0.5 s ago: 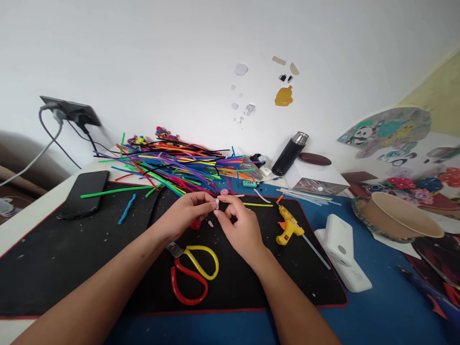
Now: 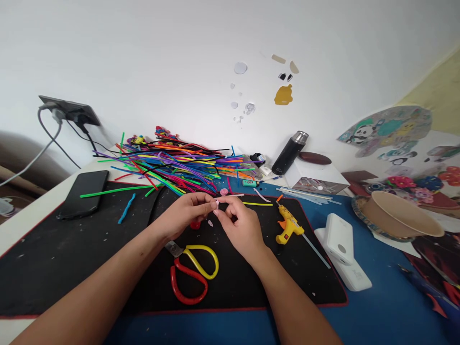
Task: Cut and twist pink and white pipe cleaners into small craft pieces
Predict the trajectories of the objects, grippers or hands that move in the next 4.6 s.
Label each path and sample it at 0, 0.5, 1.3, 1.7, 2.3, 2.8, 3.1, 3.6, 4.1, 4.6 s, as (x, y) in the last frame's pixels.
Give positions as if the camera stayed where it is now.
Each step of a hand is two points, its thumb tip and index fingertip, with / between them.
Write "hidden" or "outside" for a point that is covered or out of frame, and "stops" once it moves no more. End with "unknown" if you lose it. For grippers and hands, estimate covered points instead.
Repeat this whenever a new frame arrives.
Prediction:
left hand: (221, 203)/(216, 209) (221, 207)/(214, 211) (221, 206)/(215, 210) (220, 203)/(215, 209) (220, 201)/(214, 206) (218, 198)/(212, 205) (217, 198)/(213, 204) (217, 201)/(212, 207) (218, 201)/(213, 208) (214, 195)/(208, 204)
right hand: (218, 211)/(216, 202) (217, 212)/(216, 204) (217, 211)/(216, 203) (217, 210)/(217, 201) (218, 208)/(218, 212) (218, 206)/(219, 211) (216, 208)/(218, 213) (215, 210)/(216, 215) stops

